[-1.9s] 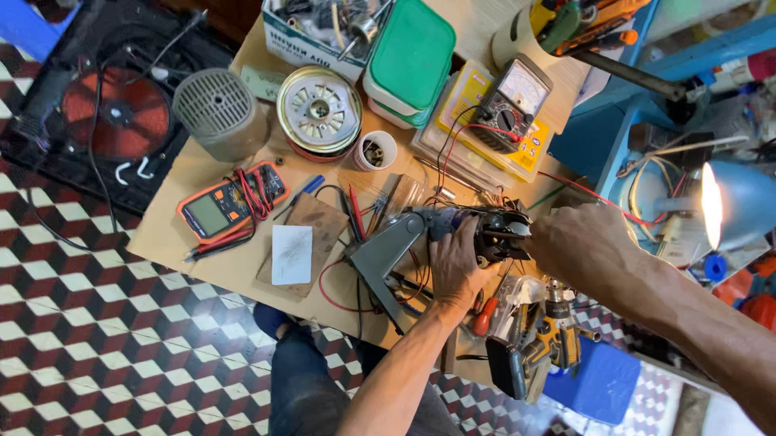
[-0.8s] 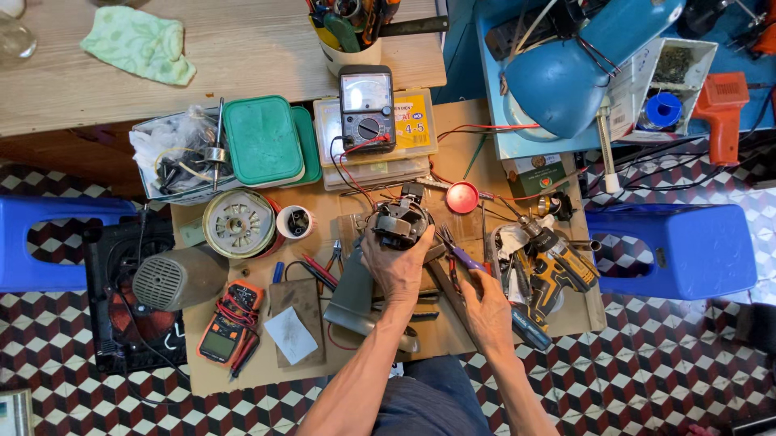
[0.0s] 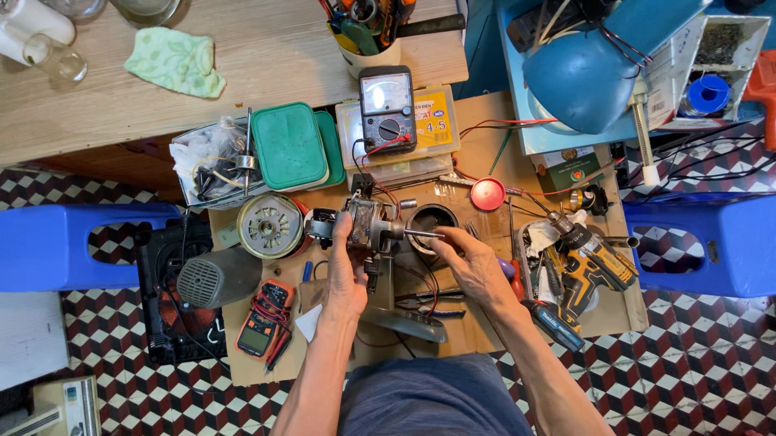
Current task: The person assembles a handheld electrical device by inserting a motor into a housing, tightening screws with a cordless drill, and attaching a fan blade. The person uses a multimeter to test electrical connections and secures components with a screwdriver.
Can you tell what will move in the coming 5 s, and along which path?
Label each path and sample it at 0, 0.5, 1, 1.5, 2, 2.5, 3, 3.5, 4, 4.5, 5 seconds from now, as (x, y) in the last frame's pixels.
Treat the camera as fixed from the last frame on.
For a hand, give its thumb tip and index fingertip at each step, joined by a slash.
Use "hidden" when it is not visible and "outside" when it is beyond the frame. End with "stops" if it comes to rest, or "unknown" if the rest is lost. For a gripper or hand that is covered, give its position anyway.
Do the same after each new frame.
fan motor assembly with gray base: (360, 228) (369, 233) (379, 229) stops
left hand: (345, 219)/(357, 224) (348, 226)/(368, 222) (366, 228)/(379, 226) (373, 230)/(383, 236) (370, 229)/(381, 233) (367, 230)/(379, 231) (364, 231)/(376, 231) (362, 229)/(373, 229) (365, 231)/(376, 233) stops
right hand: (439, 247)/(440, 231) (445, 246)/(444, 255) (461, 237)/(454, 257) (462, 231)/(456, 252) (459, 232)/(453, 252) (456, 233)/(450, 253) (453, 227)/(457, 262) (445, 241)/(437, 250) (453, 233)/(448, 257) (450, 233)/(451, 259) (455, 229)/(455, 265)

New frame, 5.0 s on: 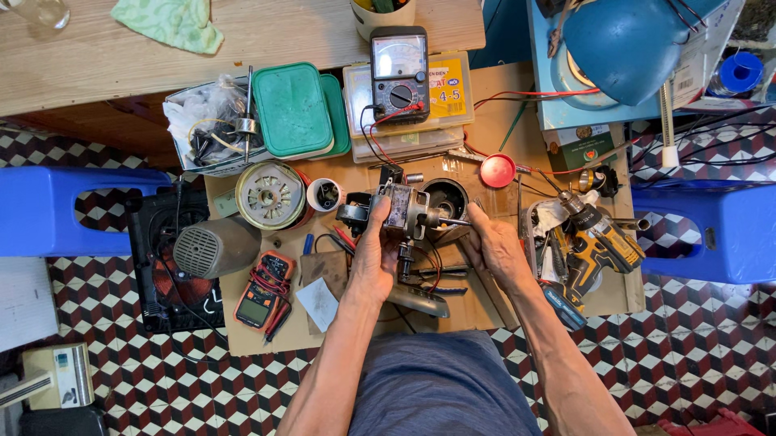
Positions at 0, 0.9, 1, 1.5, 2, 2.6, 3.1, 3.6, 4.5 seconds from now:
fan motor assembly with gray base: (396, 211) (425, 200) (436, 198) (445, 200) (439, 197) (439, 201) (444, 200) (440, 190) (442, 187)
left hand: (383, 207)/(395, 210) (452, 213)/(413, 185) (460, 213)/(418, 181) (477, 212)/(425, 184) (453, 230)/(424, 180) (434, 227)/(410, 206) (421, 159)/(426, 152) (420, 156)/(426, 165) (433, 183)/(425, 179)
right hand: (475, 208)/(474, 245) (475, 264)/(474, 270) (467, 269)/(468, 270) (419, 255)/(420, 241) (444, 259)/(452, 249) (498, 192)/(508, 186) (468, 147)/(477, 138) (469, 163)/(476, 154) (461, 169)/(467, 160)

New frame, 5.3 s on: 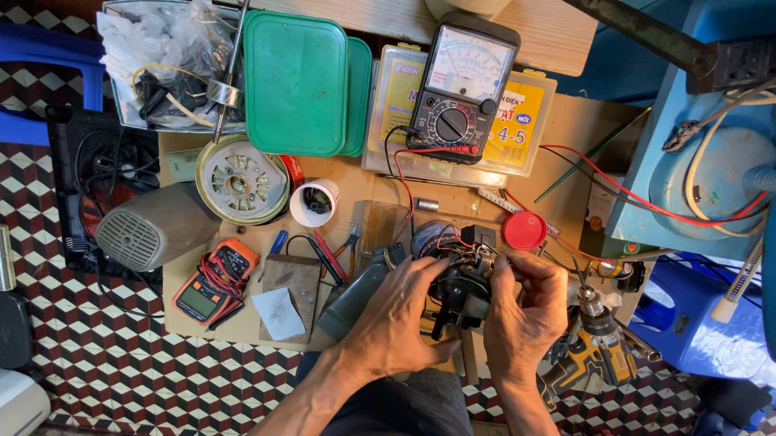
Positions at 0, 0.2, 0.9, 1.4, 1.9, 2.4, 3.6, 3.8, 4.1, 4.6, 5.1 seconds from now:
fan motor assembly with gray base: (458, 288) (455, 288) (462, 298) (461, 304) (466, 304) (464, 304) (462, 301) (466, 300) (468, 303) (478, 305) (478, 303)
yellow and black cordless drill: (594, 350) (594, 350) (594, 350) (594, 350) (594, 350) (594, 350) (603, 363) outside outside (694, 384) (682, 368)
left hand: (456, 341)/(442, 263) (471, 332)/(445, 259) (464, 333)/(444, 265) (462, 337)/(448, 270) (462, 339)/(451, 272) (458, 335)/(447, 271) (467, 321)/(451, 270) (470, 322)/(454, 270) (473, 331)/(455, 273) stops
right hand: (502, 264)/(513, 263) (492, 265)/(503, 263) (470, 256)/(485, 253) (477, 268)/(491, 262) (464, 269)/(474, 260) (460, 254)/(482, 243) (561, 378)/(569, 378) (594, 435)/(605, 428) outside/(676, 431) (623, 412)/(644, 373) (620, 398)/(631, 369)

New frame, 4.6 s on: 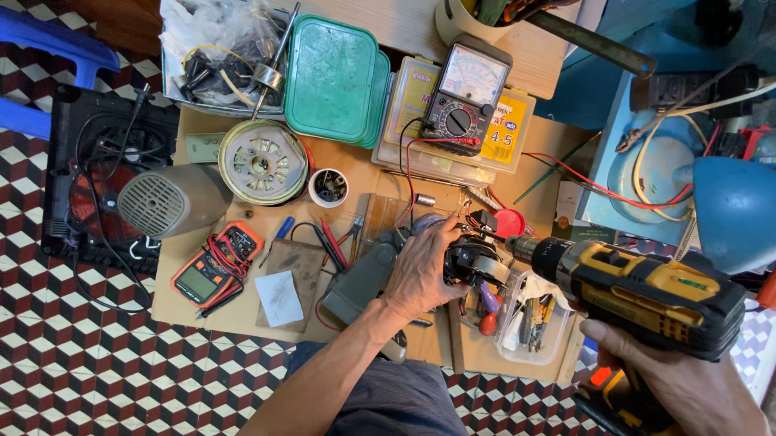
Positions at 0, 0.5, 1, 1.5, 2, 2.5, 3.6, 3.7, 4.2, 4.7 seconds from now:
yellow and black cordless drill: (637, 294) (627, 285) (621, 281) (607, 244) (590, 243) (586, 238) (577, 237) (576, 238) (568, 241) (711, 368)
right hand: (590, 325)/(601, 302) (587, 317)/(591, 302) (578, 313)/(587, 306) (574, 287)/(579, 256) (561, 289)/(560, 253) (558, 281)/(559, 248) (554, 277)/(552, 246) (552, 277)/(547, 246) (557, 286)/(550, 255) (648, 389)/(661, 396)

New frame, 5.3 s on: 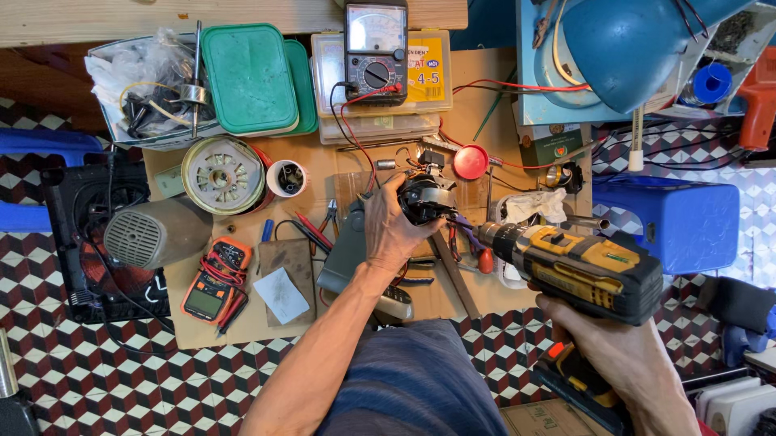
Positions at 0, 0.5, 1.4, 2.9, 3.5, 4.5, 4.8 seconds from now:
yellow and black cordless drill: (578, 271) (565, 262) (561, 260) (531, 214) (525, 209) (515, 211) (520, 206)
left hand: (443, 223)/(402, 176) (440, 223)/(402, 176) (439, 221)/(401, 172) (429, 221)/(395, 172) (429, 215)/(393, 168) stops
right hand: (542, 301)/(546, 288) (531, 292)/(538, 290) (529, 290)/(533, 281) (497, 254)/(510, 229) (497, 257)/(503, 207) (488, 252)/(487, 202) (496, 253)/(498, 218)

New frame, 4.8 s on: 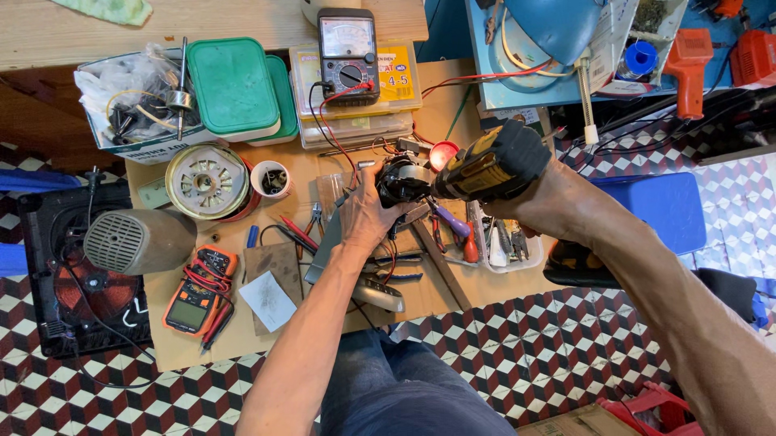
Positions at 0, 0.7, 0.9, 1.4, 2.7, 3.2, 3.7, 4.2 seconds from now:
fan motor assembly with gray base: (403, 182) (402, 181) (405, 181) (399, 199) stops
yellow and black cordless drill: (495, 166) (487, 169) (492, 169) (501, 197) (554, 236) (543, 233) stops
purple-handled screwdriver: (452, 220) (452, 220) (452, 220) (452, 220) (452, 220) (442, 216) (496, 247) (490, 245)
left hand: (415, 204)/(379, 165) (413, 202)/(380, 164) (415, 204)/(382, 163) (410, 223)/(383, 182) (418, 220)/(382, 180) (419, 220)/(377, 176) stops
right hand: (480, 207)/(478, 179) (478, 209)/(461, 168) (477, 210)/(464, 170) (494, 230)/(493, 212) (536, 249)/(544, 250) (455, 231)/(452, 225) (497, 258)/(492, 238) (486, 254)/(483, 235)

